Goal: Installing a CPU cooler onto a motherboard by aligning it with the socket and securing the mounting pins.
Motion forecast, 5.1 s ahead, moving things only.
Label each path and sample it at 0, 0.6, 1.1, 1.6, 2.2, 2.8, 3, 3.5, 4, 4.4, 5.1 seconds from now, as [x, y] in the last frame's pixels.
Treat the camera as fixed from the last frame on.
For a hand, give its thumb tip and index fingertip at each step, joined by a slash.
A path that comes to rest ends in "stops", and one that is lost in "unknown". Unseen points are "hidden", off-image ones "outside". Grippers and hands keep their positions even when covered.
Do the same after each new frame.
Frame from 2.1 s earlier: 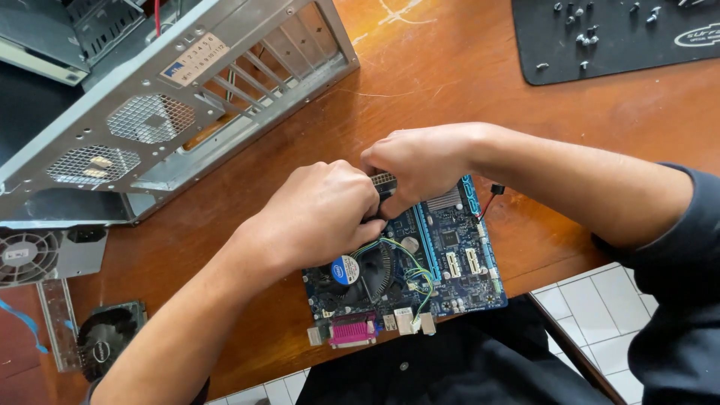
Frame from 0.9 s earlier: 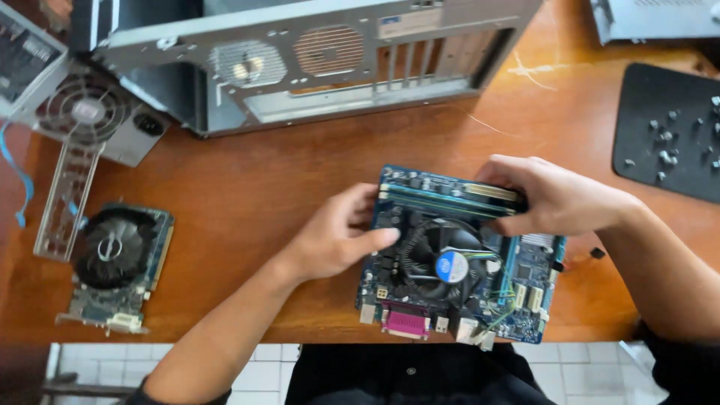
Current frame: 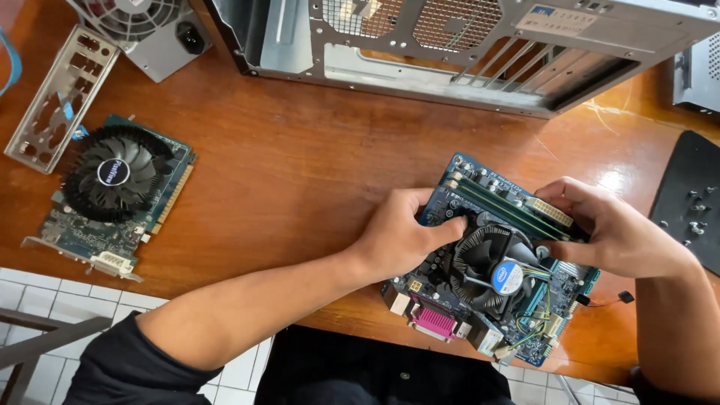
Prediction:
blue motherboard with CPU cooler: [495, 259] [485, 262] [479, 263] [481, 243] [488, 239] [494, 247] [502, 250] [489, 247] [503, 250] [509, 245] [488, 236]
left hand: [466, 222]/[464, 225] [468, 219]/[456, 227] [459, 216]/[447, 224] [447, 199]/[435, 212] [438, 183]/[413, 191] [488, 226]/[476, 209] [491, 284]/[494, 279] [477, 278]/[474, 277] [489, 279]/[504, 278] [471, 239]/[469, 216] [413, 253]/[412, 231]
right hand: [542, 249]/[529, 214] [460, 225]/[506, 214] [464, 221]/[496, 212] [526, 306]/[535, 281] [501, 330]/[499, 291] [492, 346]/[490, 283] [498, 349]/[498, 287] [498, 345]/[500, 292] [499, 346]/[496, 284] [532, 316]/[533, 278] [484, 287]/[501, 265]

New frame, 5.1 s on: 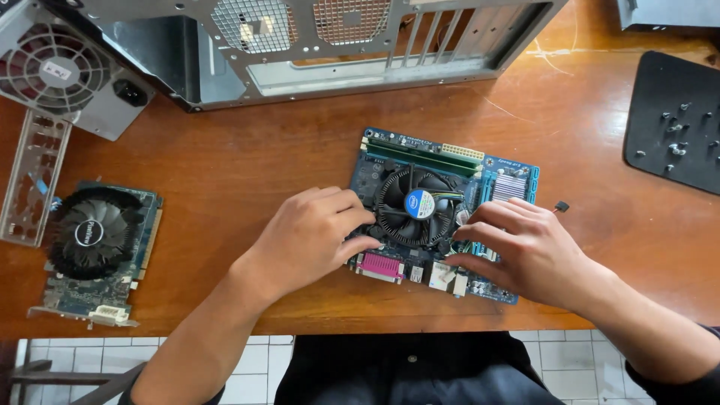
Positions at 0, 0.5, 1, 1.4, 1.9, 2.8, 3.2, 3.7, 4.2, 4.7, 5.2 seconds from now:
left hand: [374, 246]/[368, 225] [381, 247]/[368, 227] [378, 240]/[369, 225] [381, 215]/[374, 200] [382, 214]/[373, 205] [383, 211]/[378, 205] [382, 211]/[376, 210] [383, 211]/[376, 212] [385, 212]/[374, 214] [385, 213]/[376, 214] [387, 231]/[373, 230]
right hand: [446, 264]/[458, 239] [444, 259]/[456, 240] [455, 252]/[447, 237] [466, 234]/[443, 233] [467, 224]/[445, 234] [456, 235]/[451, 227] [453, 234]/[452, 227] [451, 236]/[457, 231] [445, 240]/[458, 231] [445, 240]/[465, 241] [459, 235]/[474, 237]

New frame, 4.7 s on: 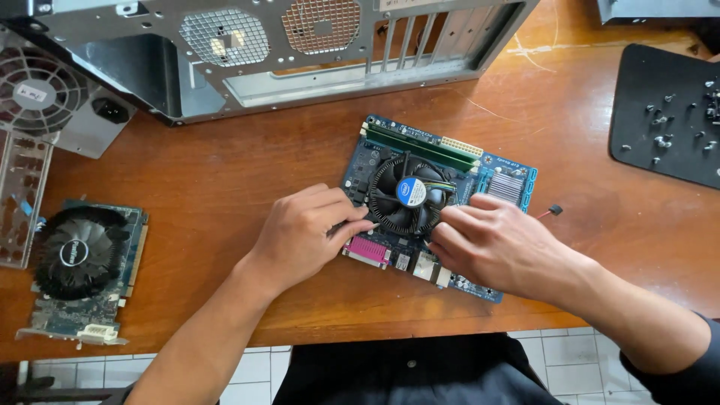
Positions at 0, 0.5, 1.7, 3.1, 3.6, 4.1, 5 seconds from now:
blue motherboard with CPU cooler: [431, 208] [423, 207] [424, 205] [424, 204] [421, 205] [419, 203] [406, 211]
left hand: [371, 220]/[362, 221] [373, 238]/[359, 237] [376, 246]/[363, 241] [375, 257]/[363, 231] [341, 195]/[327, 202] [339, 183]/[322, 226] [360, 220]/[336, 248]
right hand: [431, 245]/[451, 245] [444, 240]/[459, 241] [445, 245]/[456, 233] [468, 276]/[478, 218] [452, 285]/[460, 228] [449, 282]/[444, 230] [474, 307]/[469, 229]

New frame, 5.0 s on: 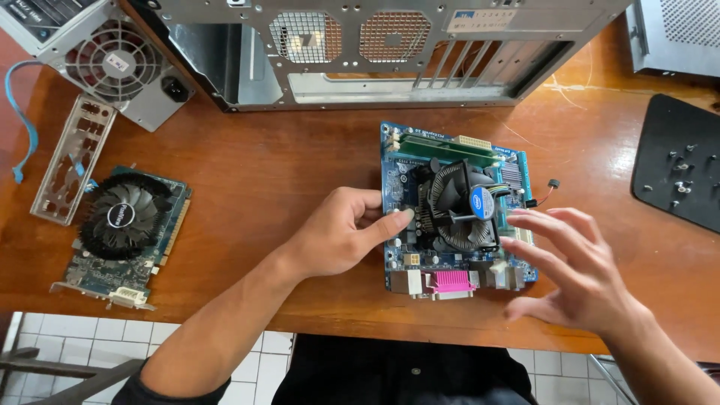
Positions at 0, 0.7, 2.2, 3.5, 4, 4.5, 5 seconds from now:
left hand: [410, 217]/[383, 241] [410, 226]/[406, 237] [405, 198]/[372, 230] [392, 209]/[379, 226] [397, 225]/[386, 236] [393, 224]/[384, 226] [394, 222]/[387, 221]
right hand: [503, 316]/[506, 241] [464, 261]/[434, 250] [485, 207]/[468, 128] [440, 198]/[424, 181] [431, 202]/[426, 188] [422, 200]/[424, 185] [423, 204]/[427, 181]

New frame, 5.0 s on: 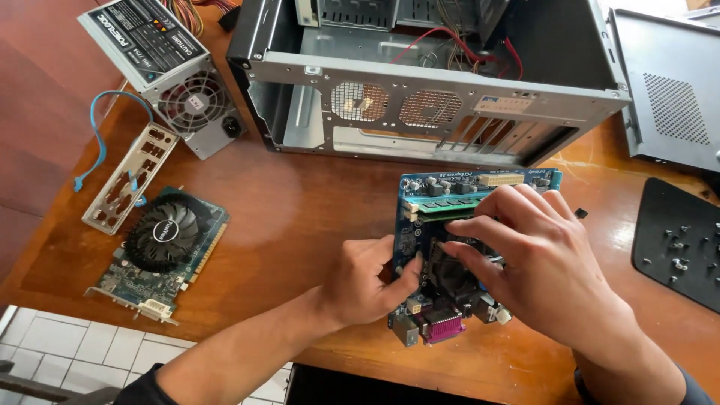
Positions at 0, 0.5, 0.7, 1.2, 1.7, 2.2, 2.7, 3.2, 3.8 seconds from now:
blue motherboard with CPU cooler: [467, 253] [472, 253] [475, 251] [484, 246] [477, 244] stops
left hand: [418, 262]/[409, 262] [421, 266]/[405, 270] [421, 265]/[401, 270] [423, 257]/[398, 272] [417, 248]/[401, 262] stops
right hand: [446, 249]/[451, 229] [441, 232]/[475, 253] [475, 240]/[481, 222] [604, 239]/[589, 213] [531, 234]/[518, 219] [504, 226]/[529, 238] [500, 225]/[538, 242] [497, 222]/[530, 243] [499, 223]/[538, 244]

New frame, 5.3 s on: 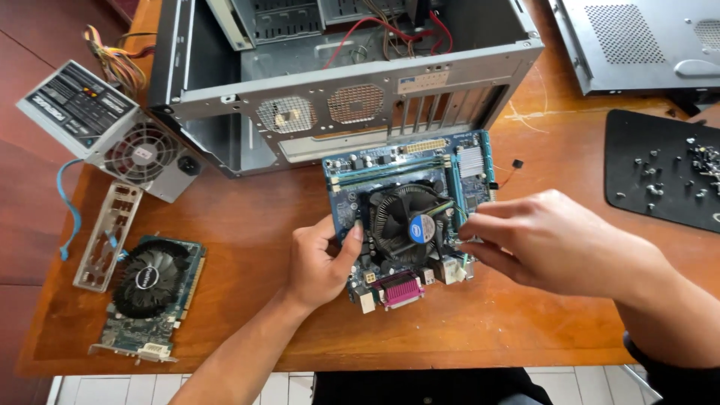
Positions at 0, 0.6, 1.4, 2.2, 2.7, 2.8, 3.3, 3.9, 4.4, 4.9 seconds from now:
right hand: [464, 248]/[479, 245] [462, 247]/[459, 245] [461, 246]/[460, 241] [461, 245]/[458, 238] [462, 248]/[456, 241] [461, 253]/[454, 244] [459, 250]/[456, 247] [459, 248]/[457, 244] [455, 248]/[458, 250] [454, 255]/[463, 256]

